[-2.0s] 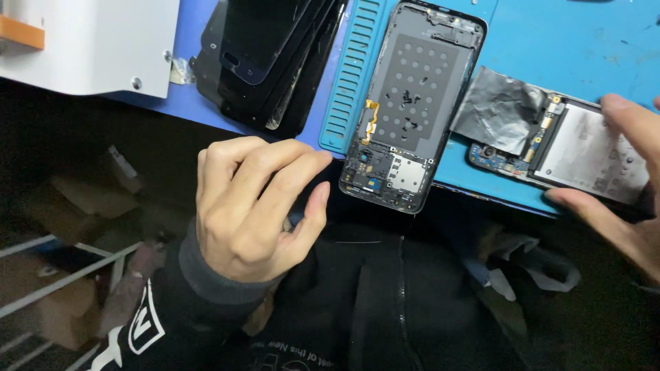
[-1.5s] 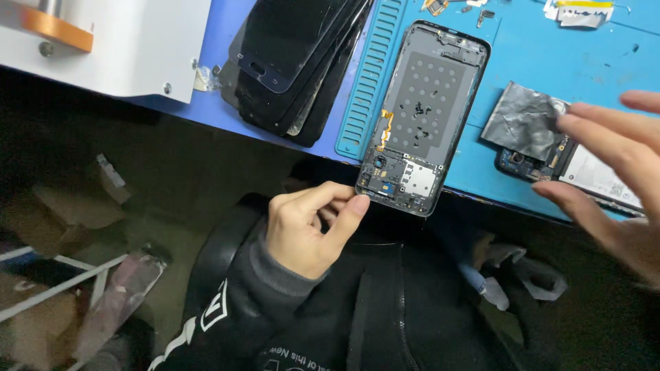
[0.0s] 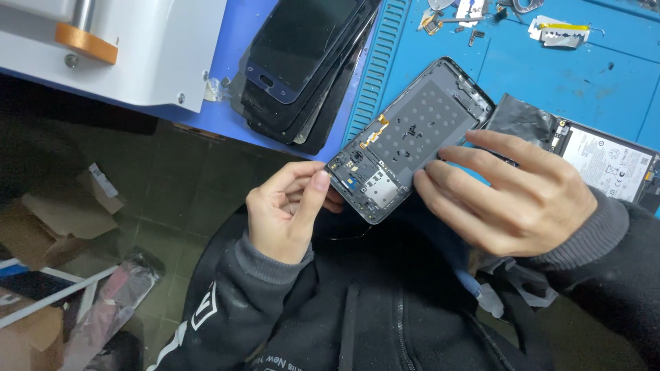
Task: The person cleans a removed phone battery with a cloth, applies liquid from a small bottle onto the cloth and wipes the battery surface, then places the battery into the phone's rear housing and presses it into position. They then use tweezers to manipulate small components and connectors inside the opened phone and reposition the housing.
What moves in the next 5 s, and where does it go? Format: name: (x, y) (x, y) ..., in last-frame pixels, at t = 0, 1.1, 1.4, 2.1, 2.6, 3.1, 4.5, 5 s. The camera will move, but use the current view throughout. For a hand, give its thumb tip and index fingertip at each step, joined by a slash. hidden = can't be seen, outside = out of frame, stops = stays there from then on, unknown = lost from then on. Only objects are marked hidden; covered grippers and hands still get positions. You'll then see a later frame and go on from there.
black phone rear housing: (410, 139) (591, 161) (606, 179) (582, 183) (573, 181) (571, 181) (566, 184) (561, 190)
left hand: (325, 178)/(331, 169) (519, 238)/(565, 88) (550, 226)/(652, 101) (527, 215)/(628, 117) (523, 212)/(608, 125) (521, 213)/(615, 110) (523, 209)/(610, 104) (530, 207)/(605, 110)
right hand: (443, 189)/(422, 165) (603, 238)/(583, 195) (618, 245)/(602, 204) (649, 155)/(656, 141) (582, 143)/(587, 135) (571, 140)/(576, 131) (578, 150)/(608, 135) (575, 148)/(621, 126)

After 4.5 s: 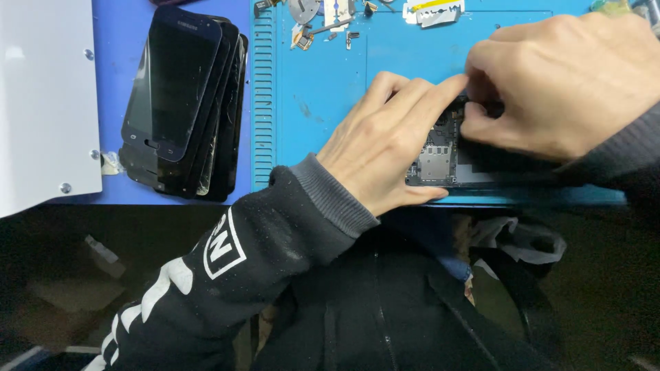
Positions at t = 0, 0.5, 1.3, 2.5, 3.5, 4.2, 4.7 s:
black phone rear housing: (485, 149) (479, 157) (494, 142) (486, 154) (499, 144) stops
left hand: (438, 188)/(460, 73) (440, 185)/(453, 82) (439, 187)/(452, 93) (441, 188)/(455, 91) stops
right hand: (476, 116)/(500, 93) (470, 115)/(502, 83) (524, 85)/(512, 72) (482, 119)/(500, 86) (498, 98)/(493, 84) (484, 106)/(487, 99) (483, 108)/(486, 101)

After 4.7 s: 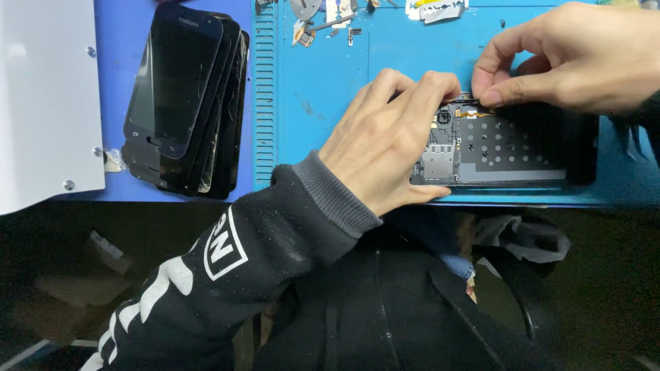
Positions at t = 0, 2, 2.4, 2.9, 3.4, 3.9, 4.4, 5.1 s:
left hand: (443, 188)/(457, 88) (438, 184)/(466, 74) (462, 193)/(480, 61) (460, 104)/(457, 95) (458, 95)/(457, 92) (461, 93)/(459, 91) (456, 101)/(454, 98) (460, 92)/(451, 103)
right hand: (484, 103)/(488, 97) (563, 103)/(563, 73) (546, 105)/(542, 88) (519, 104)/(527, 88) (515, 106)/(526, 94) (513, 108)/(525, 93) (516, 110)/(525, 94) outside

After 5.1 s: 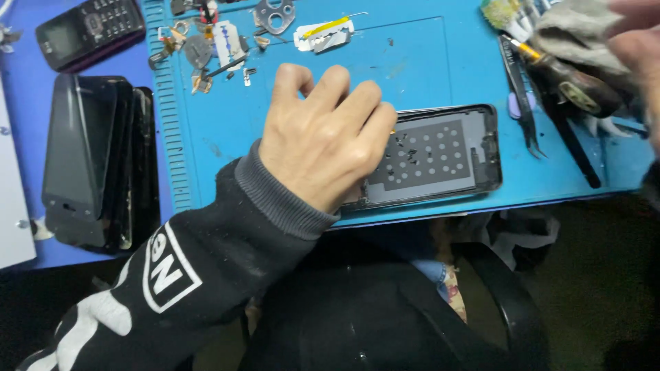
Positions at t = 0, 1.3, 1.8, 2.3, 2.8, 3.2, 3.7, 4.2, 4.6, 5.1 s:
black curved tweezers: (519, 95) hidden (559, 104) (505, 107) (499, 102) (498, 100) (499, 102) stops
left hand: (361, 119)/(355, 130) (354, 120)/(360, 114) (362, 119)/(367, 118) stops

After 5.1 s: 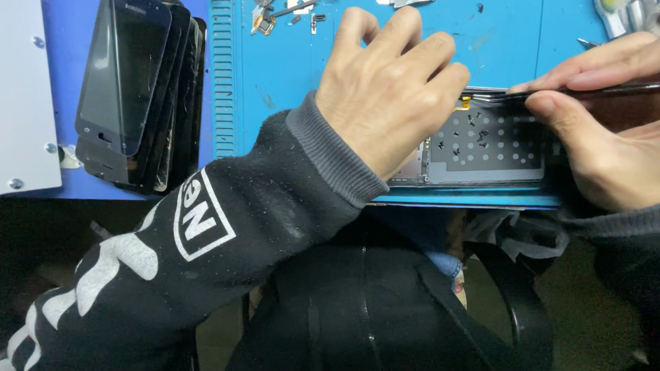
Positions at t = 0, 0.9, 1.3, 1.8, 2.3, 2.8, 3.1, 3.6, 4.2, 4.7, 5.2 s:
black curved tweezers: (577, 94) (582, 99) (581, 96) (578, 97) (578, 96) (577, 96) (577, 96) (577, 97) (571, 101) (558, 104) (552, 125)
left hand: (435, 82)/(435, 84) (427, 88)/(428, 85) (431, 83)/(427, 86) (431, 84)/(424, 87) (432, 86)/(425, 90) (427, 83)/(422, 88) (431, 82)/(422, 89) (429, 83)/(425, 87) (417, 85)/(430, 79) (410, 90)/(435, 75) (410, 83)/(432, 76)
right hand: (544, 100)/(580, 88) (549, 103)/(581, 93) (547, 101)/(576, 90) (546, 102)/(576, 91) (544, 100)/(575, 90) (542, 102)/(578, 88) (539, 102)/(573, 85) (542, 101)/(577, 89) (535, 101)/(569, 88) (508, 106)/(547, 91) (492, 118)/(534, 101)

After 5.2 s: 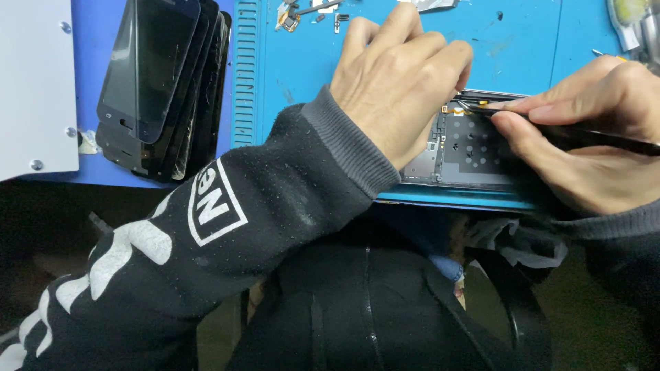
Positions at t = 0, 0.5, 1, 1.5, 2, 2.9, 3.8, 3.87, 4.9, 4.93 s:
black curved tweezers: (569, 132) (561, 133) (561, 141) (548, 144) (557, 152) (551, 148) (552, 148) (554, 149) (553, 143) (553, 143)
left hand: (429, 85)/(451, 78) (428, 88)/(449, 77) (427, 85)/(449, 69) (428, 86)/(448, 69) (426, 87)/(451, 66) (420, 85)/(449, 72) (418, 86)/(452, 75) (421, 84)/(451, 75) (433, 95)/(418, 102) (432, 94)/(418, 103)
right hand: (508, 123)/(552, 107) (504, 122)/(544, 121) (509, 120)/(536, 126) (501, 123)/(520, 128) (502, 123)/(508, 136) (500, 122)/(515, 136) (500, 125)/(524, 140) (504, 126)/(536, 138) (500, 119)/(525, 139) (501, 120)/(525, 140)

